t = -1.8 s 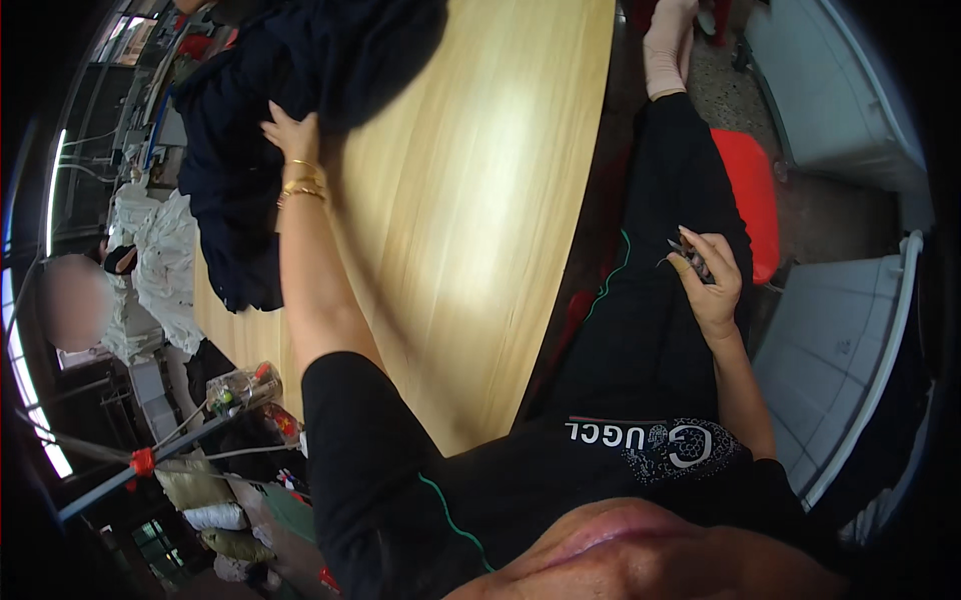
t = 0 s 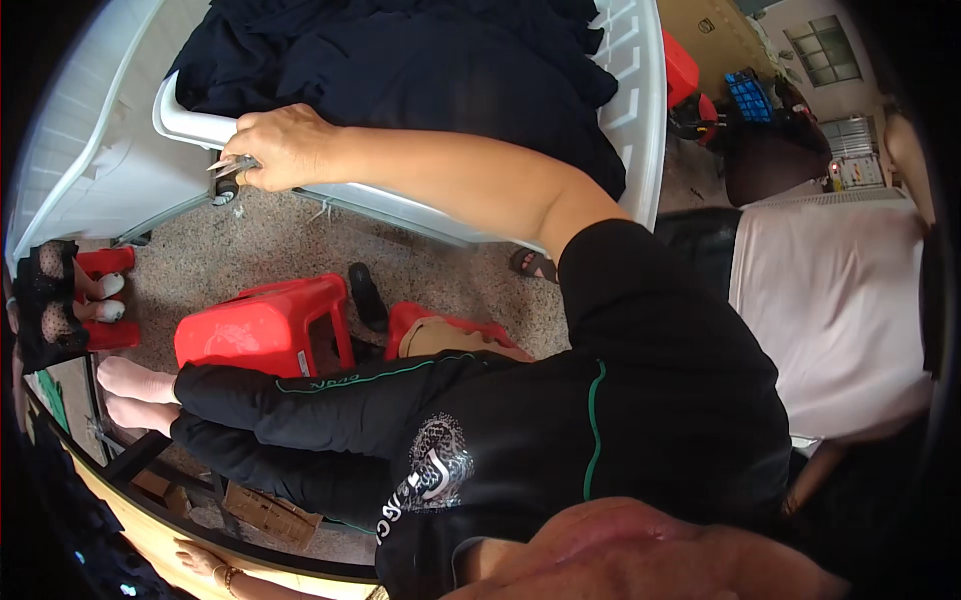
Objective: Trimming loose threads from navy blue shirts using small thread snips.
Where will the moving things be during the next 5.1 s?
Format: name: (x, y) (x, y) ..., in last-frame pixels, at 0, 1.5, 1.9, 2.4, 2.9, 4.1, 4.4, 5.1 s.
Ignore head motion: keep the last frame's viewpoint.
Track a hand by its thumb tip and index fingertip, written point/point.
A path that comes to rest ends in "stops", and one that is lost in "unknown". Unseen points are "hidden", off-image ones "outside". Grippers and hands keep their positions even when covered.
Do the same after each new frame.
small metal thread snips: (236, 163) (338, 218) (339, 192) (347, 173) (350, 169) (247, 254) (360, 174) (366, 175)
left hand: (144, 405)/(134, 421) (188, 471)/(180, 481) (183, 531)/(182, 549) (192, 498)/(185, 511) (312, 570)/(291, 567) unknown
right hand: (267, 174)/(253, 152) (348, 222)/(326, 223) (349, 196)/(333, 194) (346, 182)/(333, 174) (358, 175)/(356, 162) (262, 262)/(252, 251) (367, 189)/(361, 176) (370, 189)/(363, 172)

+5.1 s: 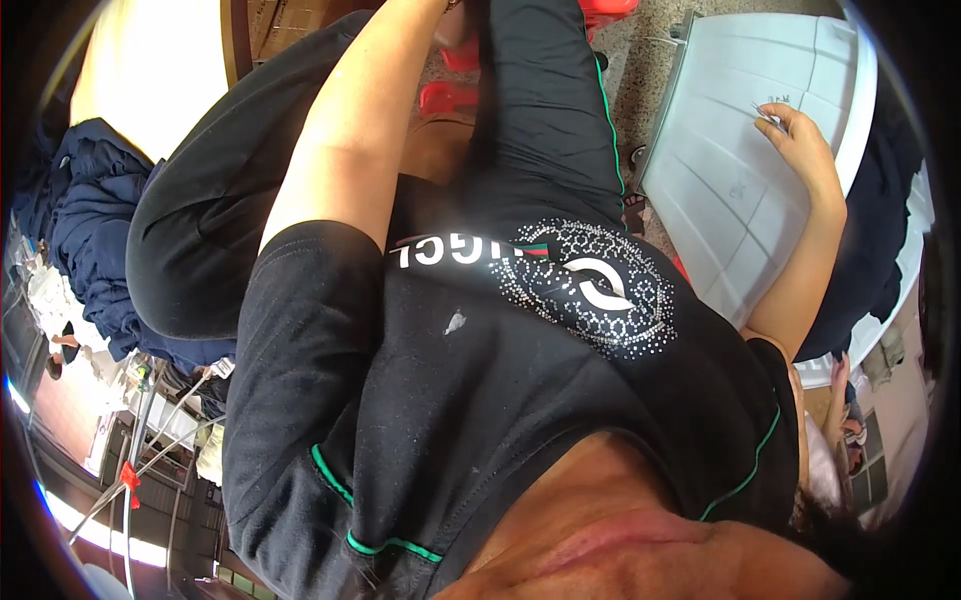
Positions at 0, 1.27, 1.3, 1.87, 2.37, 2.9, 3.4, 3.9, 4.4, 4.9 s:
small metal thread snips: (772, 118) (771, 119) (771, 118) (770, 116) (774, 116) (755, 106) (747, 95) (740, 72) (747, 86) (752, 94)
right hand: (762, 122)/(769, 112) (761, 125)/(765, 113) (761, 124)/(764, 113) (762, 121)/(767, 115) (765, 121)/(769, 116) (747, 111)/(752, 106) (740, 104)/(745, 102) (734, 84)/(740, 82) (740, 97)/(747, 99) (745, 103)/(751, 107)

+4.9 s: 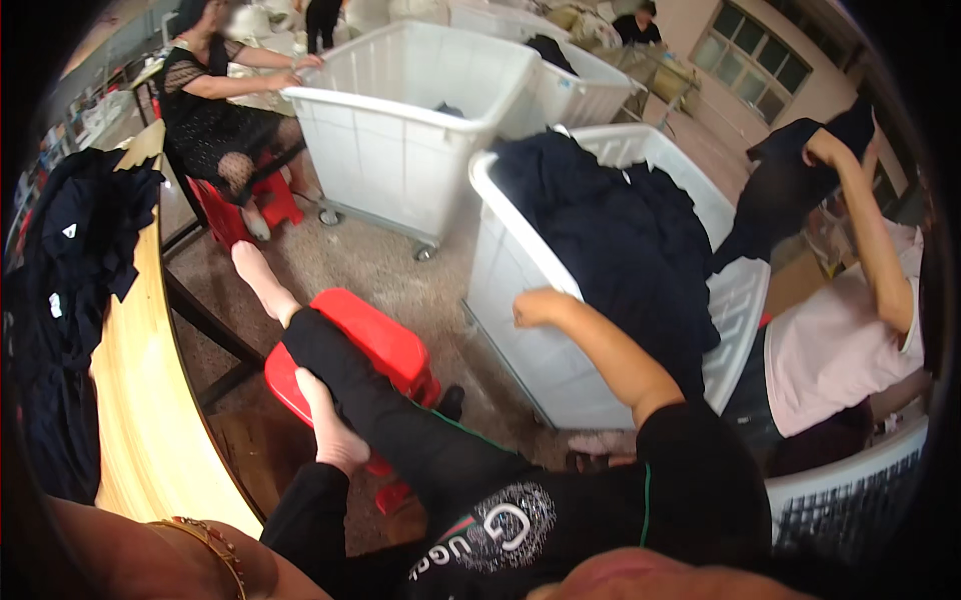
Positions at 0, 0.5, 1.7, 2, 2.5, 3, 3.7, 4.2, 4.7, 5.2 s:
left hand: (309, 374)/(363, 361) (302, 382)/(353, 367) (86, 157)/(86, 115) (456, 414)/(448, 264) outside/(724, 552) (476, 582)/(589, 566) unknown
right hand: (518, 327)/(525, 322) (519, 328)/(525, 323) (506, 323)/(507, 314) (500, 323)/(502, 313) (515, 326)/(517, 317) (518, 319)/(522, 312) (508, 324)/(512, 316) (507, 324)/(511, 314) (513, 323)/(517, 315) (524, 320)/(525, 314)

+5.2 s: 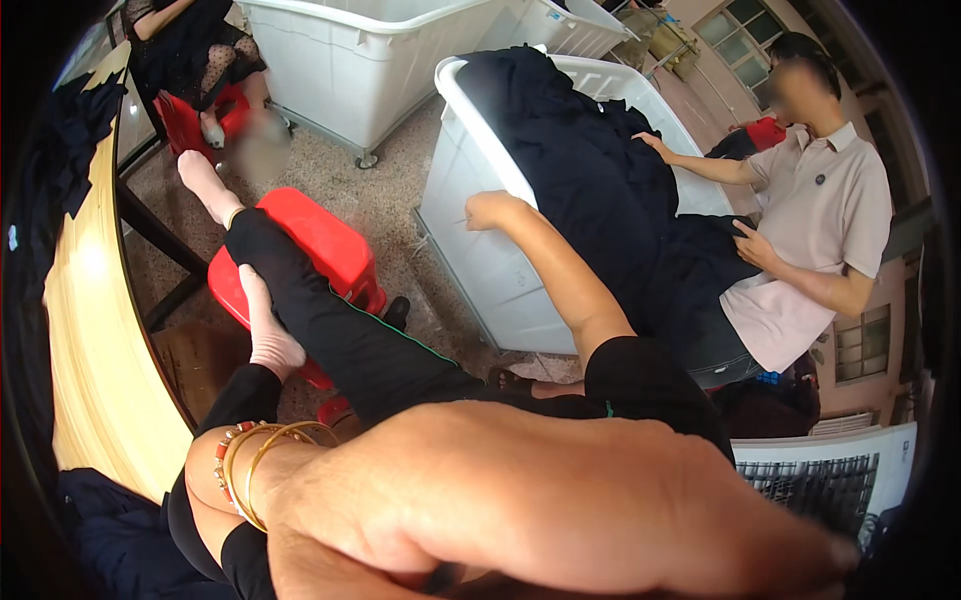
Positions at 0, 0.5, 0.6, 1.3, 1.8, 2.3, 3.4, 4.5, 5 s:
left hand: (426, 599)/(628, 491) (438, 513)/(601, 446) (434, 503)/(592, 441) (451, 497)/(583, 444) (453, 500)/(575, 456) (476, 479)/(585, 440) (496, 464)/(586, 434) (507, 442)/(578, 421) (500, 434)/(565, 414)

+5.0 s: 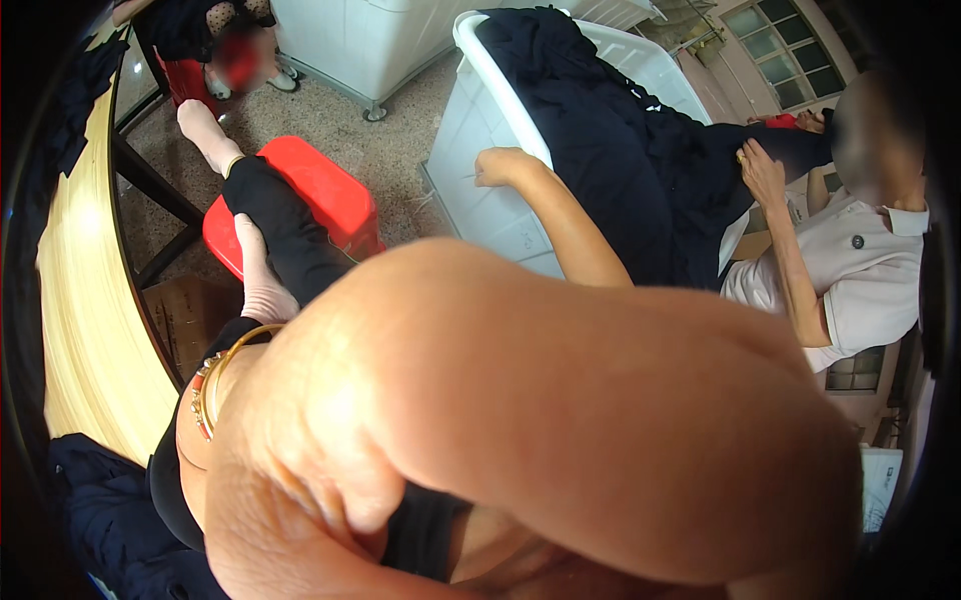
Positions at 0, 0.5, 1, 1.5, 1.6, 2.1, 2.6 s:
left hand: (534, 426)/(606, 401) (532, 399)/(604, 379) (545, 370)/(606, 359) (554, 326)/(609, 319) (563, 314)/(618, 309) (498, 31)/(548, 18) outside

